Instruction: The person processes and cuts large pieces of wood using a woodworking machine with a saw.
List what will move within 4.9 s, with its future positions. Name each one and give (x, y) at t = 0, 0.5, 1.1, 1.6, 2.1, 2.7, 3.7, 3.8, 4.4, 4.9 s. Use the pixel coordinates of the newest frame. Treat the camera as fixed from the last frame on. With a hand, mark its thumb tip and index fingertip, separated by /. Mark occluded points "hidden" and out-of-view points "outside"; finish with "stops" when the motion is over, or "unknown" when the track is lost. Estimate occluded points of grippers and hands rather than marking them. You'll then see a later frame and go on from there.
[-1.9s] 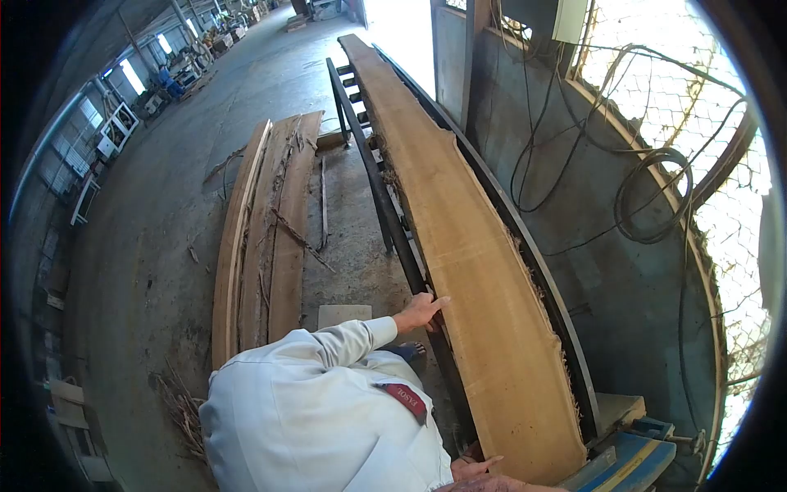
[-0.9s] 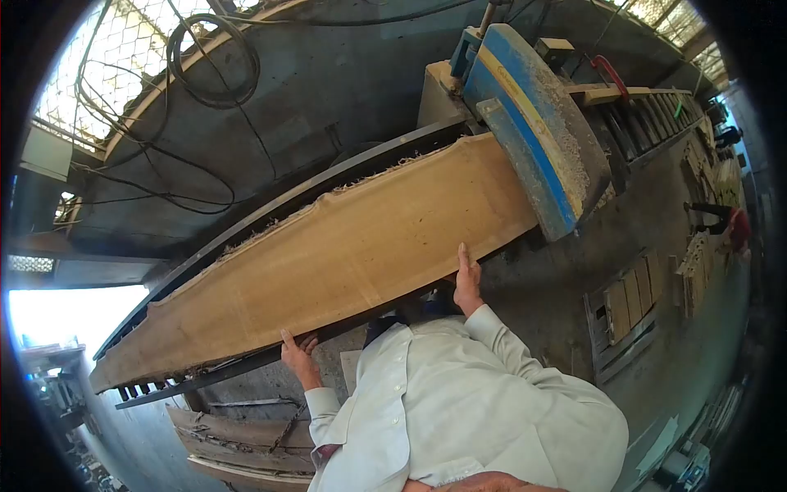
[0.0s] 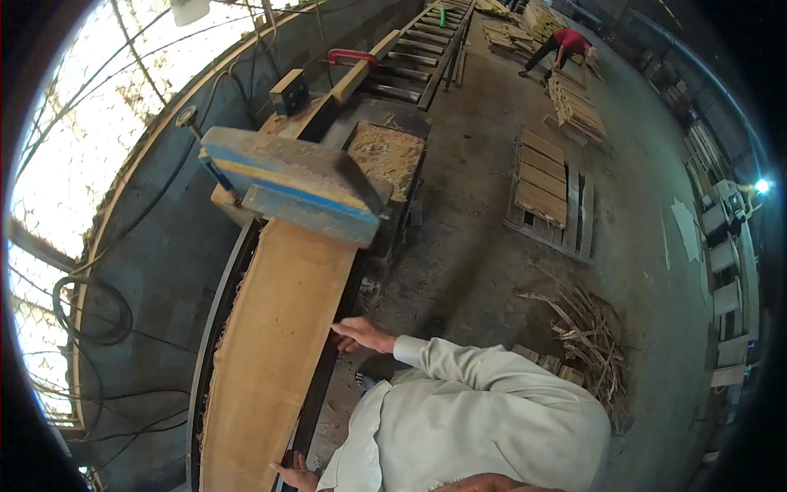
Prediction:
long live-edge wooden plank: (264, 369) (269, 364) (257, 367) (248, 391) (240, 420) (230, 413) (255, 374) (263, 358) (266, 352) (263, 386)
left hand: (281, 453)/(274, 456) (303, 369)/(298, 383) (299, 350)/(298, 371) (298, 362)/(299, 384) (330, 341)/(324, 346) (337, 336)/(330, 340) (313, 325)/(315, 332) (310, 326)/(321, 332) (313, 325)/(324, 328) (313, 328)/(318, 332)
right hand: (338, 324)/(337, 332) (485, 334)/(488, 340) (484, 264)/(482, 266) (436, 121)/(436, 119) (402, 106)/(406, 102) (401, 106)/(404, 103) (401, 107)/(404, 104) stops

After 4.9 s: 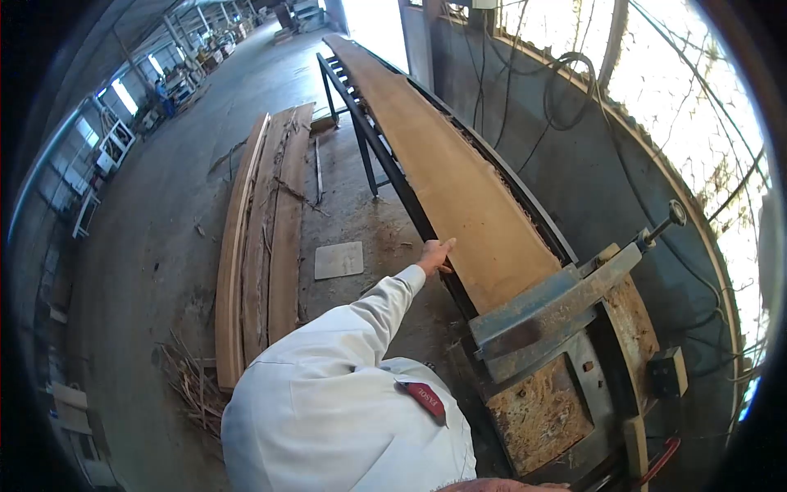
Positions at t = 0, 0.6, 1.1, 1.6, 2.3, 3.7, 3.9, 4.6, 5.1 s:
long live-edge wooden plank: (443, 172) (443, 176) (444, 175) (454, 183) (451, 184) (455, 196) (460, 202) stops
small wood offcuts: hidden hidden hidden (528, 370) (539, 379) (584, 384) (585, 394) (458, 384) (427, 369)
left hand: (454, 240)/(450, 246) (455, 245)/(455, 250) (456, 247)/(458, 252) (479, 289)/(479, 293) (476, 291)/(474, 298) (476, 302)/(472, 308) (459, 305)/(460, 315) (461, 394)/(469, 395) (428, 360)/(435, 367)
right hand: (560, 490)/(565, 491) (563, 485)/outside (566, 482)/(564, 490) (567, 483)/(565, 490) (543, 398)/(556, 396) (591, 400)/(595, 395) (588, 411)/(596, 404) (460, 401)/(467, 390) (427, 381)/(437, 365)

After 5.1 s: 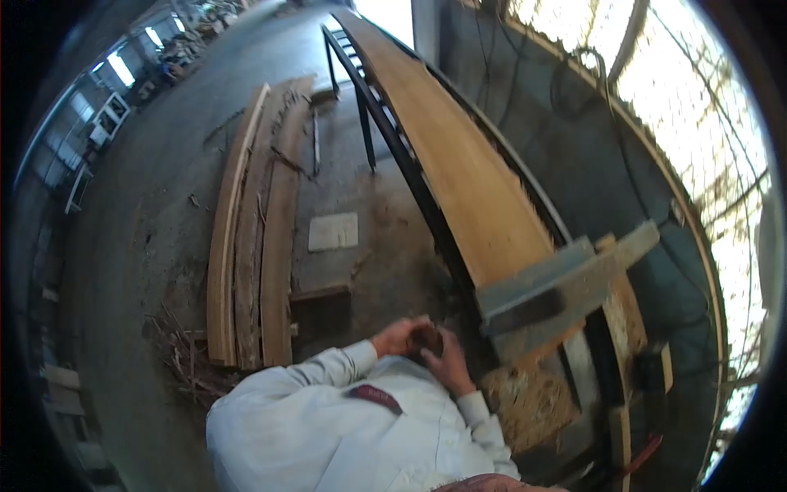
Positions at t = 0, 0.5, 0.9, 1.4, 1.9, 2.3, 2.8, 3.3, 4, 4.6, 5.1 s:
long live-edge wooden plank: (457, 166) (457, 166) (457, 166) (461, 174) (473, 181) (470, 182) (478, 177) (509, 217) (502, 215) (500, 229) (479, 200)
small wood offcuts: (424, 338) (401, 303) hidden hidden hidden hidden hidden hidden hidden hidden hidden
left hand: (427, 326)/(434, 334) (401, 287)/(407, 295) (437, 222)/(437, 230) (458, 215)/(459, 217) (474, 259)/(471, 266) (460, 222)/(463, 230) (478, 243)/(468, 252) (469, 281)/(478, 276) (462, 245)/(461, 244) (464, 237)/(459, 246) (462, 235)/(459, 248)
right hand: (426, 349)/(437, 331) (478, 400)/(482, 392) (536, 442)/(539, 439) (555, 448)/(563, 457) (560, 448)/(568, 456) (557, 451)/(565, 455) (557, 454)/(565, 456) (552, 449)/(562, 458) (554, 450)/(563, 461) (555, 446)/(564, 455) (554, 444)/(561, 452)

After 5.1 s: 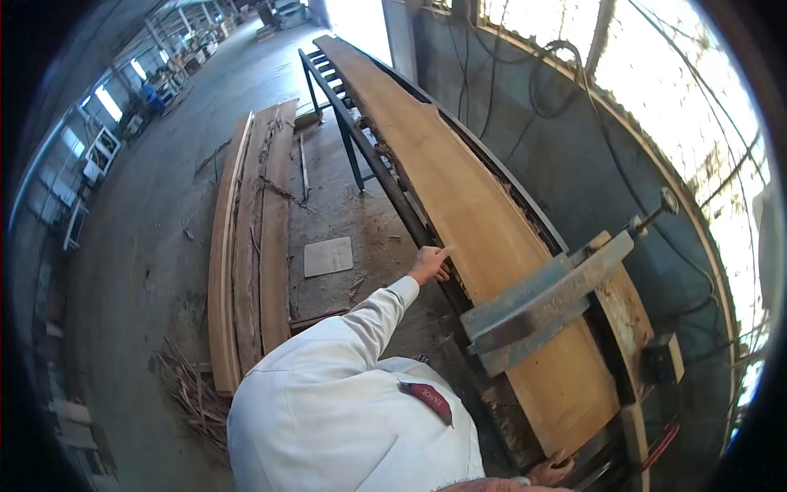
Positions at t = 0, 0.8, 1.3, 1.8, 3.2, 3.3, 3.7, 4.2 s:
long live-edge wooden plank: (467, 209) (459, 209) (461, 218) (502, 245) (461, 198) (445, 186) (436, 178) (451, 203)
narrow wood strip: hidden hidden hidden hidden (578, 356) (574, 366) (573, 357) (477, 395)
left hand: (451, 247)/(449, 260) (457, 255)/(448, 262) (457, 255)/(449, 262) (458, 253)/(452, 262) (453, 250)/(446, 258) (451, 256)/(440, 256) (450, 245)/(442, 255) (444, 354)/(443, 363)
right hand: (563, 452)/(571, 459) (569, 459)/(567, 464) (538, 435)/(529, 425) (529, 416)/(540, 411) (588, 364)/(606, 353) (588, 361)/(605, 350) (579, 376)/(580, 375) (500, 431)/(496, 438)

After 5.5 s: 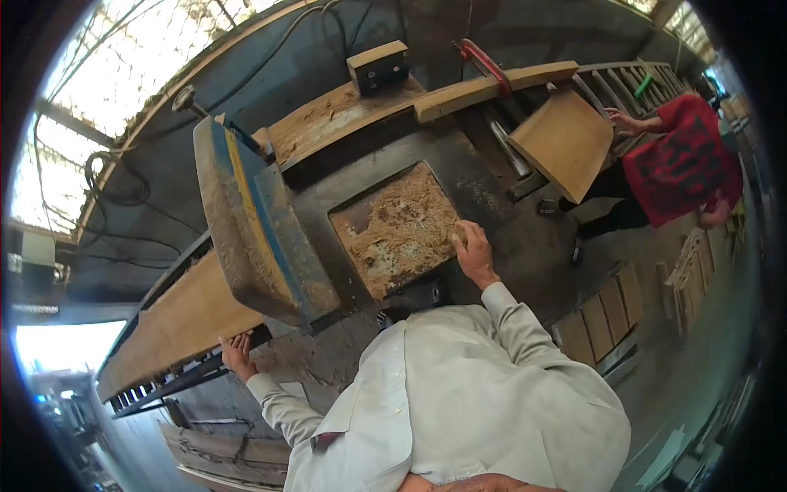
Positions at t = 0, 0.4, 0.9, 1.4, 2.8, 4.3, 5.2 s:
long live-edge wooden plank: (184, 317) (188, 325) (184, 324) (210, 297) (217, 294) (201, 330) (210, 319)
left hand: (223, 335)/(233, 330) (226, 336)/(236, 334) (228, 332)/(236, 327) (235, 333)/(244, 333) (247, 320)/(261, 326) (231, 331)/(243, 340) (249, 318)/(261, 323)
right hand: (459, 236)/(463, 224) (465, 201)/(468, 197) (459, 198)/(467, 197) (460, 198)/(468, 197) (457, 201)/(466, 187) (460, 195)/(476, 193) (457, 205)/(466, 199)

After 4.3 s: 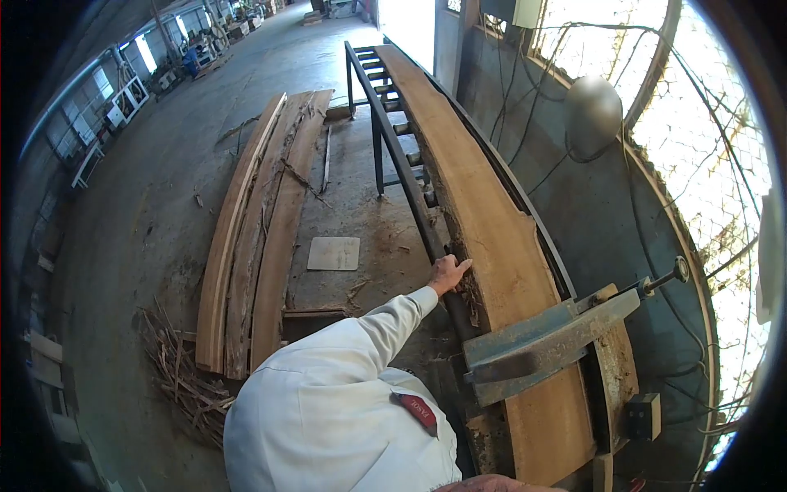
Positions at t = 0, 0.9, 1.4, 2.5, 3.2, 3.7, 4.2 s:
long live-edge wooden plank: (492, 240) (499, 253) (524, 299) (499, 234) (520, 265) (543, 268) (513, 249)
left hand: (471, 262)/(456, 270) (481, 287)/(469, 294) (486, 294)/(474, 295) (480, 286)/(475, 279) (511, 339)/(503, 334) (515, 345)/(509, 337) (476, 278)/(471, 279)
right hand: (540, 491)/outside outside (513, 466)/(511, 454) outside outside (525, 491)/outside (528, 488)/outside

